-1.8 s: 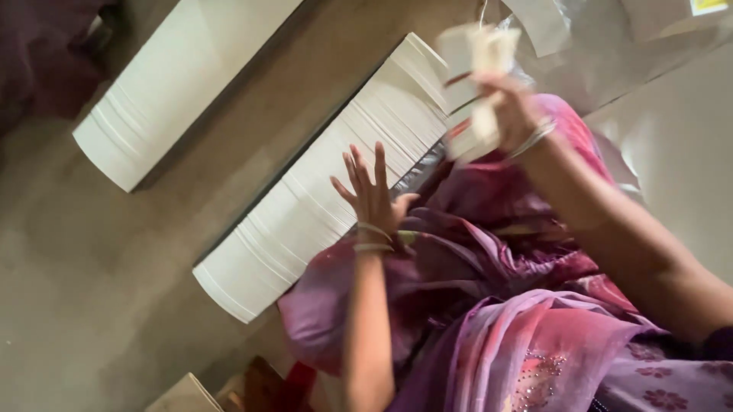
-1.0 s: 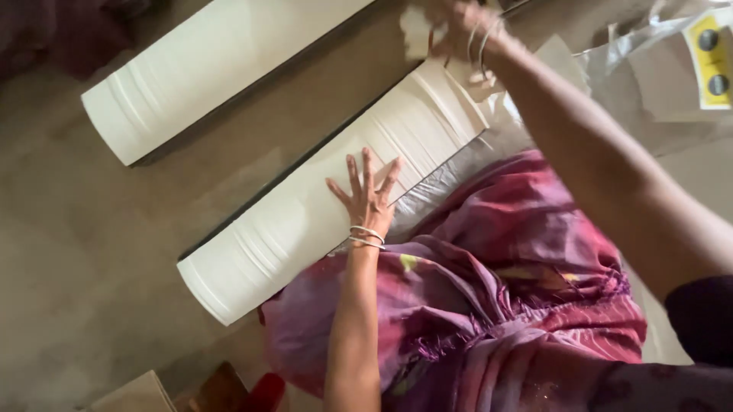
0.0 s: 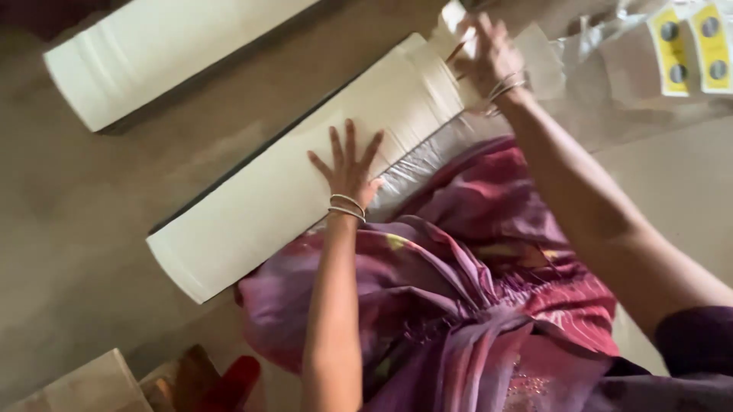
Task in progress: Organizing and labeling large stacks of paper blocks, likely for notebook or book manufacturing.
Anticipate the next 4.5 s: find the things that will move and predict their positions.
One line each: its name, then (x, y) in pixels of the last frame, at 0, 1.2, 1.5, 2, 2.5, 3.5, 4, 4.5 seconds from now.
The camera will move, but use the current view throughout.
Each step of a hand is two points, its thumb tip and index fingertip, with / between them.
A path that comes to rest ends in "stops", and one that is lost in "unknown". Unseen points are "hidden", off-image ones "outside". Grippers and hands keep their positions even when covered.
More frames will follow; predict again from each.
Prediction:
rubber-banded bundle of white paper: (464, 55) (473, 60) (470, 54) (629, 136) (682, 174) (682, 174) hidden hidden
left hand: (381, 185)/(382, 131) (369, 181)/(375, 141) (355, 172)/(378, 138) (396, 194)/(390, 150) (442, 80)/(435, 58) (472, 121)/(470, 84) (421, 198)/(434, 175) (216, 285)/(232, 282)
right hand: (457, 65)/(471, 25) (470, 72)/(486, 29) (459, 92)/(472, 46) (614, 151)/(629, 112) (510, 135)/(493, 101) (542, 151)/(558, 103) (548, 70)/(556, 37) unknown

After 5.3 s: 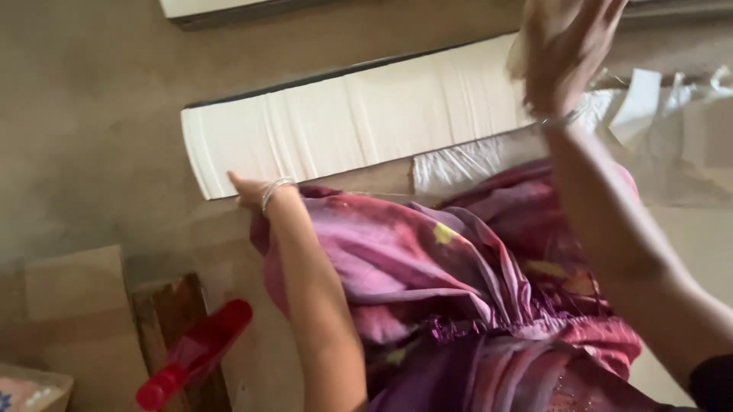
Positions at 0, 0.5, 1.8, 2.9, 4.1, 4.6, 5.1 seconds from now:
rubber-banded bundle of white paper: (522, 55) (388, 94) (245, 110) (534, 175) (591, 134) stops
long metal tray of stacked white paper blanks: (364, 120) (364, 120) (364, 120) (394, 111) (388, 99) (440, 103) (433, 86)
left hand: (227, 170)/(243, 184) (238, 166)/(240, 199) (187, 190)/(184, 189) (209, 141)/(186, 161) (126, 164)/(134, 186) (179, 153)/(176, 149) (198, 113)/(202, 138)
right hand: (482, 80)/(489, 37) (393, 105)/(382, 63) (279, 117)/(246, 99) (533, 154)/(522, 138) (607, 48)/(603, 52) (638, 34)/(623, 42) (632, 14)/(613, 35)

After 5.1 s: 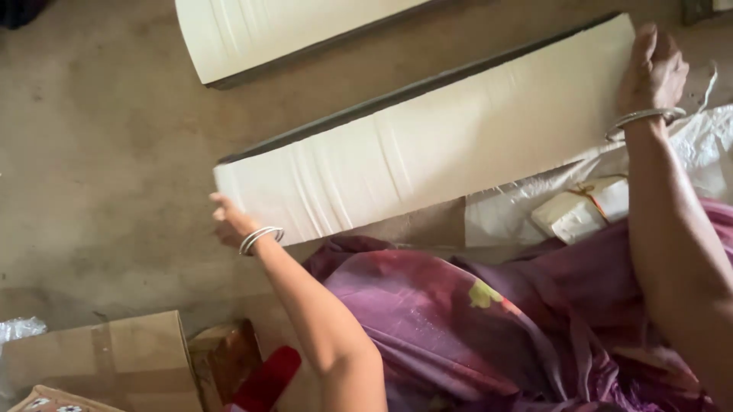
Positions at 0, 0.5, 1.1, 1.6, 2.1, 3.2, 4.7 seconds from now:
long metal tray of stacked white paper blanks: (429, 135) (406, 120) (382, 69) (364, 54) (371, 76) hidden hidden
left hand: (211, 195)/(223, 210) (224, 197)/(241, 204) (217, 167)/(213, 168) (220, 156)/(217, 148) (255, 159)/(247, 157) (420, 406)/(417, 388) (613, 298)/(626, 292)
right hand: (652, 33)/(642, 52) (599, 100)/(623, 76) outside (558, 16)/(570, 20) (525, 115)/(544, 77) (681, 150)/(698, 86) outside

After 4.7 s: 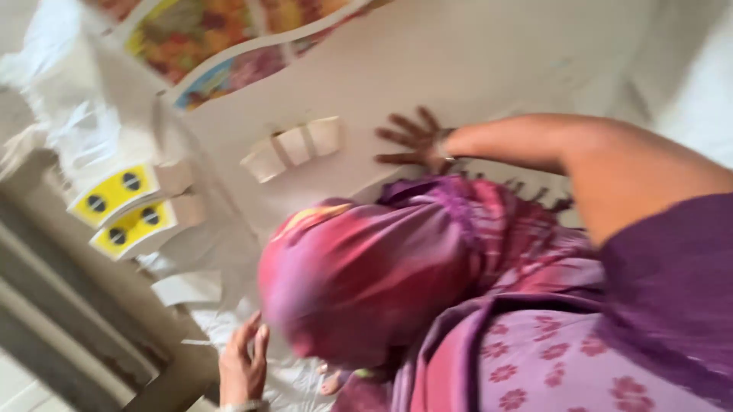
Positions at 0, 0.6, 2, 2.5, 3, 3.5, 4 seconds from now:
long metal tray of stacked white paper blanks: hidden hidden hidden outside (514, 5) outside (540, 16)
left hand: (263, 329)/(257, 314) (294, 240)/(297, 211) (476, 116)/(480, 95) (443, 138)/(440, 132) (437, 138)/(419, 138) (391, 138)/(374, 130) (407, 129)/(401, 129)
right hand: (433, 174)/(379, 161) (375, 163)/(340, 144) outside outside (429, 77)/(435, 74) (336, 20)/(330, 16) (502, 31)/(503, 27)

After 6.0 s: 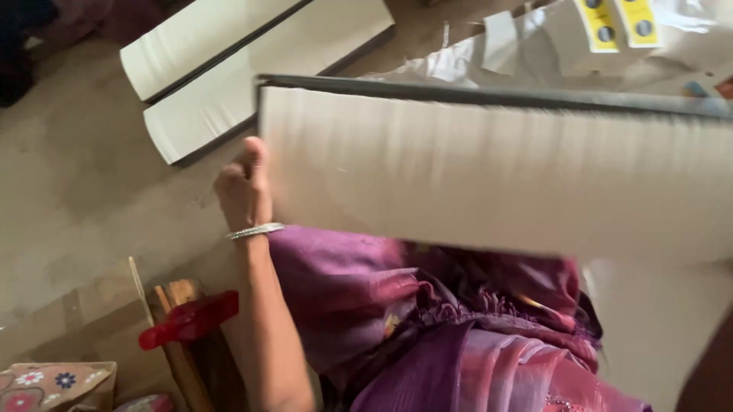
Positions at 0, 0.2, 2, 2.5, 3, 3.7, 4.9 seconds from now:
long metal tray of stacked white paper blanks: (510, 172) (425, 111) (350, 81) (362, 76) (376, 86) (371, 80) (354, 46)
left hand: (254, 138)/(261, 171) (173, 164)/(204, 187) (202, 220)/(211, 220) (185, 133)/(186, 137) (234, 160)/(241, 179) (188, 175)/(199, 186) (203, 173)/(201, 183)
right hand: (712, 91)/(712, 90) (632, 57)/(631, 55) unknown

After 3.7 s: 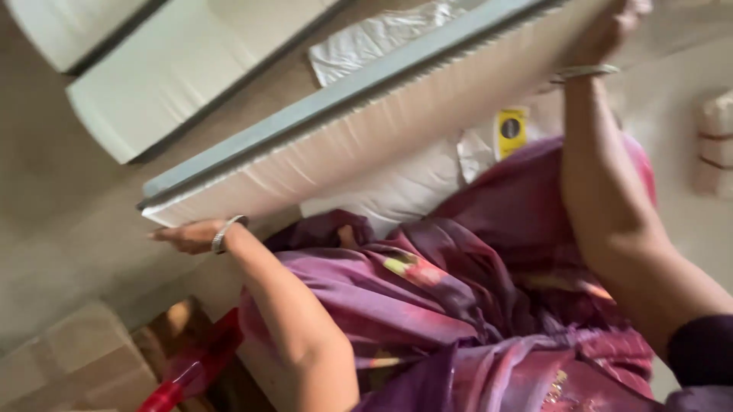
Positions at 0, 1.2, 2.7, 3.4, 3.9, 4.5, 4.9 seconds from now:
long metal tray of stacked white paper blanks: (389, 120) (376, 97) (378, 145) stops
left hand: (156, 232)/(169, 228) (176, 231)/(173, 228) (294, 144)/(253, 123) (359, 154)/(341, 118) (337, 121)/(335, 112) (348, 122)/(336, 108) (380, 131)/(378, 94)
right hand: outside outside (428, 63)/(435, 10) (390, 95)/(392, 49) (397, 89)/(400, 55) (364, 112)/(359, 106) (407, 102)/(397, 90)

